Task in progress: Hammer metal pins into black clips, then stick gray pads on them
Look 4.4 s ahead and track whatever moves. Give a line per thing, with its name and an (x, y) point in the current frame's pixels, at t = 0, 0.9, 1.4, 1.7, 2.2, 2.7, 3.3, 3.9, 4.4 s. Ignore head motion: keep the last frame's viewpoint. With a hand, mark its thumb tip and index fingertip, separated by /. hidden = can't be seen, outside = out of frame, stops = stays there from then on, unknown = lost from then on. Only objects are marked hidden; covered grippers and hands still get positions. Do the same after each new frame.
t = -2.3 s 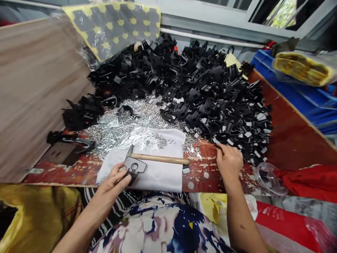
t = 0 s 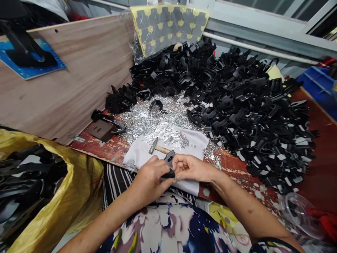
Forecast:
black plastic clip: (170, 164) (150, 160) (150, 156) (150, 156) (151, 158) (146, 156) (143, 156) (144, 183) (146, 194)
small black clip lever: (170, 173) (144, 168) (144, 166) (144, 166) (146, 167) (145, 167) (140, 177) (136, 188) hidden
thin metal pin: hidden (168, 133) (168, 145) (167, 148) (162, 148) (146, 162) hidden hidden hidden
left hand: (173, 176)/(166, 180) (145, 163)/(143, 170) (145, 154)/(147, 161) (144, 155)/(147, 162) (144, 156)/(147, 162) (141, 155)/(142, 159) (144, 157)/(141, 164) (132, 183)/(138, 184) (141, 190)/(144, 188)
right hand: (175, 177)/(177, 168) (172, 135)/(168, 136) (167, 149)/(169, 144) (167, 153)/(167, 145) (165, 152)/(162, 146) (151, 162)/(142, 164) (141, 165)/(142, 172) (167, 174)/(164, 168) (160, 200)/(150, 198)

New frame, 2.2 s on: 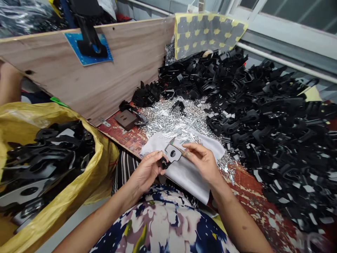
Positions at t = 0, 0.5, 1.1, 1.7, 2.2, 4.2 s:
black plastic clip: (171, 155) (166, 153) (164, 152) (161, 178) (161, 188) hidden
small black clip lever: (165, 163) (163, 162) (158, 171) (153, 180) hidden hidden
thin metal pin: (184, 148) (166, 159) hidden hidden hidden hidden
left hand: (165, 152)/(166, 158) (162, 151)/(162, 155) (165, 153)/(160, 159) (151, 175)/(154, 177) (158, 183)/(158, 183) (92, 188)/(96, 171)
right hand: (186, 153)/(183, 147) (171, 159)/(163, 159) (162, 160)/(161, 167) (182, 175)/(180, 169) (172, 198)/(163, 193) (145, 123)/(145, 126)

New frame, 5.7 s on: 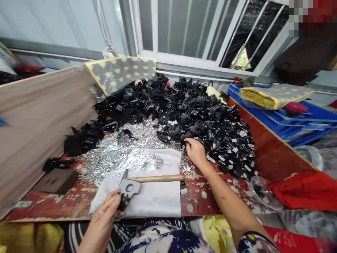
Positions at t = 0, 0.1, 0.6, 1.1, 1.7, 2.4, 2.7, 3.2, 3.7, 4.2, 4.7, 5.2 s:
wooden-handled hammer: (154, 179) (154, 179) (154, 179) (154, 179) (154, 179) (154, 179) (154, 179) (154, 179) (154, 179) (154, 179) (154, 179) (146, 184)
black plastic clip: (128, 191) (127, 190) (118, 194) (132, 190) (131, 193) (134, 192) (131, 191) (118, 197) (98, 198) (101, 196) (87, 221) (101, 214)
small black clip lever: (185, 142) (186, 142) (166, 166) (166, 156) (142, 194) (138, 196) (136, 199) (122, 205) (108, 204) (113, 204) (103, 213) hidden
thin metal pin: hidden hidden hidden hidden hidden hidden hidden (143, 158) (134, 176) (113, 199) (114, 211) (114, 206)
left hand: (122, 197)/(123, 194) (122, 196)/(125, 194) (115, 197)/(121, 195) (137, 193)/(139, 196) (139, 194)/(145, 195) (140, 198)/(141, 201) (138, 194)/(136, 207) (124, 198)/(119, 210) (102, 192)/(113, 195) (111, 191)/(117, 196) (104, 218)/(99, 211) (106, 208)/(118, 206)
right hand: (187, 144)/(183, 141) (187, 145)/(182, 142) (170, 167)/(163, 165) (165, 160)/(160, 159) (145, 192)/(135, 192) (165, 169)/(163, 170) (140, 196)/(139, 197) (148, 158)/(145, 161) (136, 174)/(136, 176) (119, 196)/(117, 203) (123, 199)/(123, 201) (157, 190)/(149, 181)

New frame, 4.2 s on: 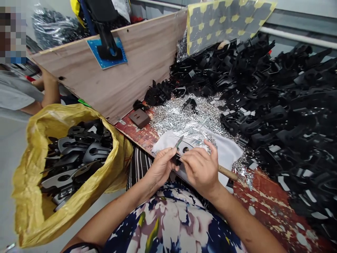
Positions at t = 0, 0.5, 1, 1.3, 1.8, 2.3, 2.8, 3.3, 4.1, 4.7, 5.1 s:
wooden-handled hammer: (217, 168) (217, 168) (202, 161) (192, 168) (198, 155) (201, 154) stops
black plastic clip: (182, 152) (168, 162) (167, 160) (166, 160) (152, 172) hidden hidden hidden hidden hidden hidden
black plastic clip: (190, 103) (190, 103) (190, 103) (190, 103) (190, 103) (189, 103) (186, 163) (180, 130) (189, 162) (187, 162) (186, 158)
small black clip lever: (176, 160) (168, 161) hidden hidden hidden hidden hidden hidden hidden hidden hidden
small black clip lever: hidden hidden hidden hidden hidden hidden hidden (257, 164) (191, 163) (190, 166) (185, 163)
thin metal pin: (180, 157) (175, 164) (169, 159) hidden hidden hidden hidden hidden hidden hidden hidden
left hand: (179, 149)/(179, 156) (170, 166)/(165, 157) (165, 157)/(170, 160) (164, 157)/(169, 162) (145, 171)/(145, 158) (141, 173)/(139, 164) (188, 160)/(184, 162) (176, 126)/(177, 130) (193, 166)/(194, 168) (190, 167)/(190, 171) (187, 164)/(185, 167)
right hand: (185, 158)/(182, 162) (183, 160)/(182, 162) (211, 173)/(206, 160) (205, 179)/(196, 163) (201, 162)/(198, 153) (186, 98)/(191, 107) (208, 169)/(198, 164) (257, 166)/(254, 160) (197, 161)/(188, 157) (192, 169)/(185, 162) (214, 145)/(213, 147)

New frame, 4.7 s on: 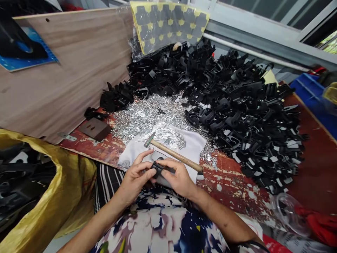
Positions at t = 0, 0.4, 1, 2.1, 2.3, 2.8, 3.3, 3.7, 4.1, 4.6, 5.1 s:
wooden-handled hammer: (174, 154) (174, 154) (174, 154) (174, 154) (174, 154) (174, 154) (169, 152) (173, 158) (166, 174) (176, 148) (173, 145)
black plastic clip: (157, 164) (155, 161) (160, 163) (141, 159) (138, 162) (137, 157) (126, 184) (136, 173) (134, 173) (137, 172) (111, 202)
small black clip lever: (159, 168) (154, 166) (160, 172) (140, 166) (138, 168) hidden hidden hidden hidden hidden hidden
thin metal pin: hidden hidden hidden (147, 161) (145, 164) (143, 165) (141, 167) (141, 167) (141, 167) (141, 168) hidden
left hand: (158, 169)/(159, 172) (155, 167)/(154, 171) (166, 176)/(160, 181) (142, 152)/(144, 161) (141, 153)/(142, 162) (144, 156)/(139, 165) (126, 172)/(133, 168) (136, 167)/(143, 174) (134, 167)/(141, 173) (134, 167)/(143, 168) (114, 186)/(123, 177)
right hand: (161, 170)/(154, 165) (182, 141)/(181, 143) (162, 180)/(166, 168) (155, 160)/(145, 160) (151, 160)/(142, 163) (139, 168)/(137, 170) (168, 160)/(171, 157) (186, 168)/(181, 159) (182, 182)/(173, 170) (182, 159)/(177, 147) (176, 153)/(172, 145)

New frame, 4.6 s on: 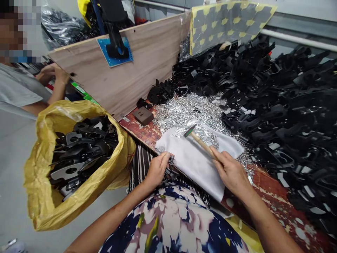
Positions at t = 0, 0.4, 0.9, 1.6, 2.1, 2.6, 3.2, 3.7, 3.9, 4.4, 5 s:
wooden-handled hammer: (206, 148) (202, 145) (198, 152) stops
black plastic clip: (171, 159) (161, 172) hidden hidden hidden hidden hidden hidden hidden hidden hidden
black plastic clip: (143, 103) (143, 103) (143, 103) (177, 118) (195, 159) (192, 158) (187, 154) (203, 157) (203, 156) (194, 154) (187, 154)
small black clip lever: hidden hidden hidden hidden hidden (284, 194) (225, 155) (206, 159) (202, 159) (192, 160) (186, 159)
left hand: (168, 154)/(174, 158) (157, 163)/(163, 158) (106, 116)/(109, 114) (175, 122)/(171, 124) (197, 149)/(197, 141) (190, 163)/(188, 159) (186, 156)/(185, 156) (205, 163)/(203, 166) (207, 163)/(205, 165) (194, 161)/(193, 164) (189, 159)/(184, 164)
right hand: (213, 160)/(209, 147) (207, 153)/(204, 144) (205, 159)/(199, 148) (203, 158)/(200, 149) (248, 182)/(243, 172) (289, 199)/(282, 193) (228, 158)/(222, 153) (212, 157)/(205, 154) (208, 159)/(200, 153) (209, 154)/(202, 147) (232, 136)/(230, 134)

